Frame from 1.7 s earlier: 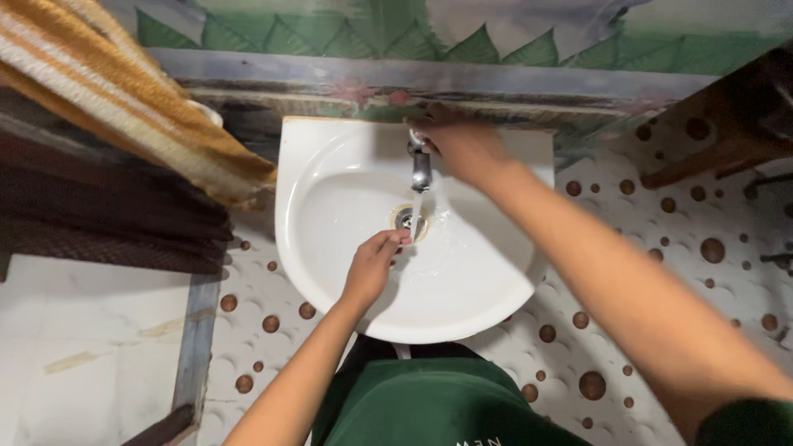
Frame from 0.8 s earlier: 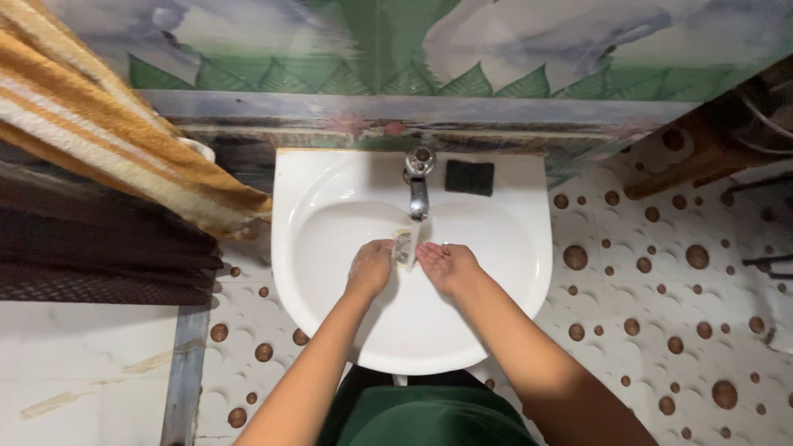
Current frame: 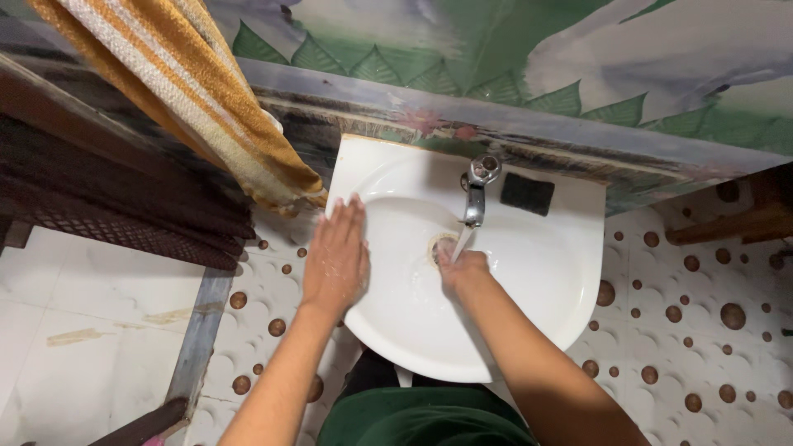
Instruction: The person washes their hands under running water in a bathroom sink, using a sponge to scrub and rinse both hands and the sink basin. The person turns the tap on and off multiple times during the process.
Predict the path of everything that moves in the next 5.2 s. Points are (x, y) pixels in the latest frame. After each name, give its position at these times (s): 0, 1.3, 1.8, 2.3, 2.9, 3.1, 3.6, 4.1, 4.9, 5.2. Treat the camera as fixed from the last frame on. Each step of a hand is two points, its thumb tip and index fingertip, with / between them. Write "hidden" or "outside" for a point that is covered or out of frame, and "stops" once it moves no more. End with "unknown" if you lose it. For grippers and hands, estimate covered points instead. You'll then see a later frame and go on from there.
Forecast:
left hand: (363, 243)/(357, 203) (352, 244)/(359, 202) (353, 212)/(352, 173) (364, 213)/(362, 174) (360, 206)/(353, 170) stops
right hand: (460, 248)/(448, 239) (416, 234)/(403, 231) (472, 229)/(460, 209) (486, 212)/(468, 190) (480, 208)/(466, 189) (477, 206)/(463, 186) (475, 203)/(460, 184) (477, 205)/(465, 186) (485, 227)/(478, 210) (549, 241)/(535, 223)

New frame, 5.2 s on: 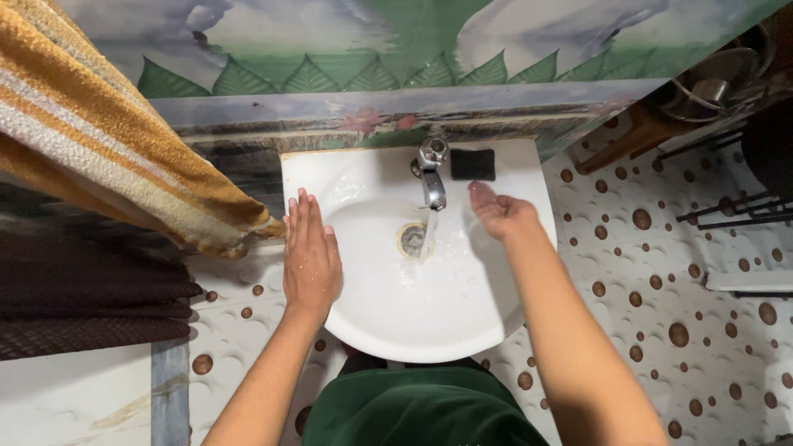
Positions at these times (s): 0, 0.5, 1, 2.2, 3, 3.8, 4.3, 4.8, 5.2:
dark green scouring sponge: (472, 164) (472, 164) (470, 167) (442, 236) (445, 237) (440, 233) (408, 241) (435, 239) (440, 236)
left hand: (327, 230)/(310, 198) (324, 228)/(306, 198) (329, 229)/(308, 198) (437, 247)/(430, 243) (435, 241)/(429, 235) (442, 235)/(432, 228) (407, 232)/(398, 231) (425, 241)/(420, 236) (434, 237)/(430, 237)
right hand: (501, 201)/(483, 188) (463, 208)/(455, 208) (465, 177)/(494, 148) (447, 238)/(446, 227) (455, 229)/(450, 222) (450, 225)/(448, 219) (418, 230)/(415, 229) (443, 224)/(444, 217) (446, 219)/(447, 212)

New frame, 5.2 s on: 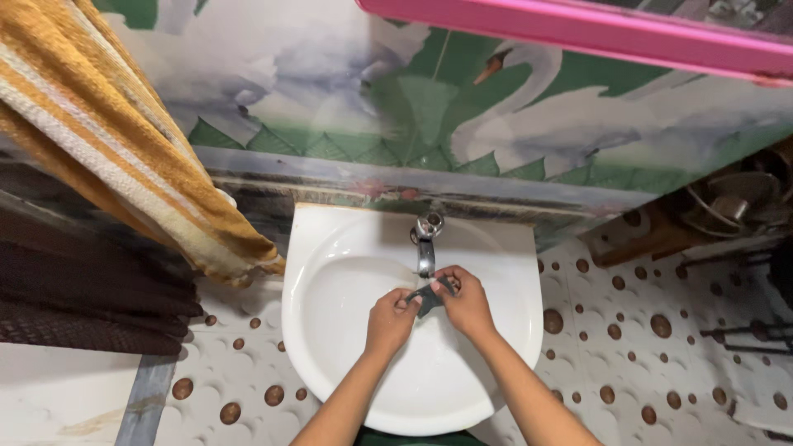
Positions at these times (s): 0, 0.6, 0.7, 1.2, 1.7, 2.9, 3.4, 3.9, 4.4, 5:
dark green scouring sponge: (428, 297) (422, 301) (422, 303) (417, 303) (445, 303) (478, 231) (466, 238) stops
left hand: (420, 298)/(417, 297) (414, 291)/(412, 293) (412, 293)/(411, 292) (416, 297)/(414, 293) (426, 299)/(421, 293) (414, 306)/(411, 308) (418, 303)/(414, 306) (429, 305)/(434, 306) (422, 297)/(424, 313) (336, 290)/(334, 303)
right hand: (434, 283)/(437, 276) (426, 291)/(428, 283) (429, 294)/(430, 289) (429, 304)/(434, 286) (448, 303)/(453, 306) (490, 236)/(488, 218) (431, 299)/(420, 297) (518, 258)/(502, 260) (451, 291)/(435, 291) (410, 260)/(398, 247)

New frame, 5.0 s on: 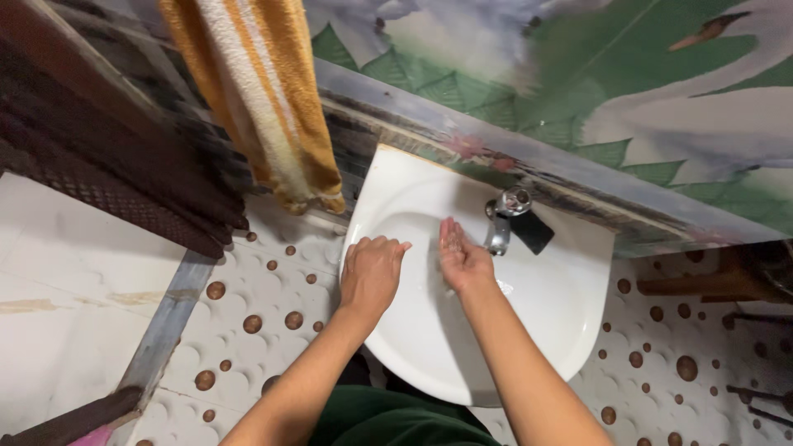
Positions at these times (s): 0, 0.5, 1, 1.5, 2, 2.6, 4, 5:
left hand: (403, 245)/(395, 258) (373, 225)/(369, 226) (366, 218)/(350, 192) (364, 216)/(350, 192) (364, 216)/(351, 193) (367, 217)/(357, 194) (482, 275)/(481, 267) (393, 260)/(378, 218)
right hand: (464, 238)/(455, 222) (468, 248)/(458, 240) (476, 239)/(468, 222) (488, 266)/(478, 252) (511, 259)/(494, 244) (503, 251)/(492, 232) (524, 283)/(505, 276) (477, 263)/(460, 258)

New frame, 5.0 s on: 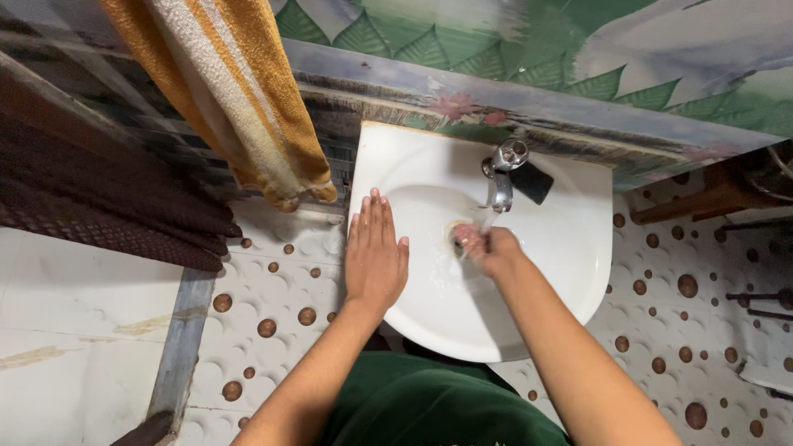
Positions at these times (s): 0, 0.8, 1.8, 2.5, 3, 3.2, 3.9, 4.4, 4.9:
left hand: (403, 239)/(381, 199) (441, 255)/(424, 224) (428, 290)/(424, 256) (423, 317)/(415, 278) (419, 290)/(412, 261) (422, 279)/(418, 246) (404, 214)/(383, 176) (406, 227)/(387, 184) (395, 205)/(387, 173)
right hand: (482, 226)/(465, 224) (459, 235)/(442, 238) (461, 229)/(441, 231) (461, 229)/(444, 225) (454, 253)/(438, 258) (483, 246)/(466, 248) (465, 215)/(449, 208) (455, 220)/(440, 209) (449, 209)/(436, 197)

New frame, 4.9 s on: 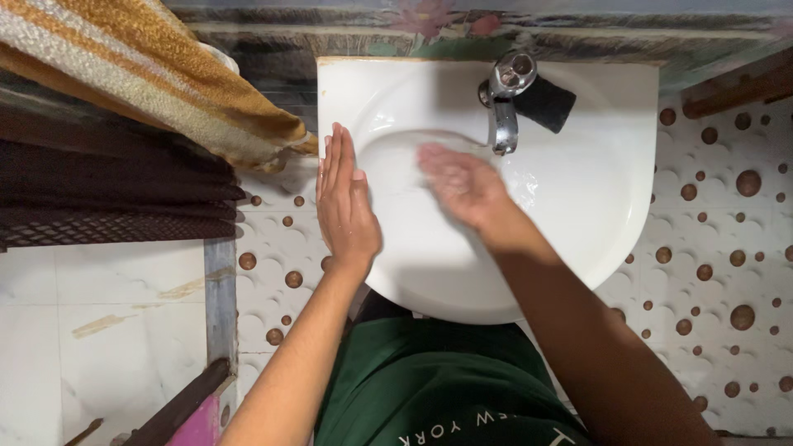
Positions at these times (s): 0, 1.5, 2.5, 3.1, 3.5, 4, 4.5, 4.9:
left hand: (356, 170)/(345, 128) (427, 214)/(386, 191) (432, 204)/(385, 186) (393, 144)/(341, 106) (404, 121)/(363, 73) (429, 118)/(415, 66) (366, 109)/(336, 54) (373, 112)/(348, 55)
right hand: (443, 155)/(425, 143) (454, 151)/(431, 154) (483, 136)/(464, 145) (498, 156)/(477, 156) (493, 155)/(474, 151) (472, 144)/(453, 132) (469, 152)/(454, 140) (459, 101)/(444, 85)

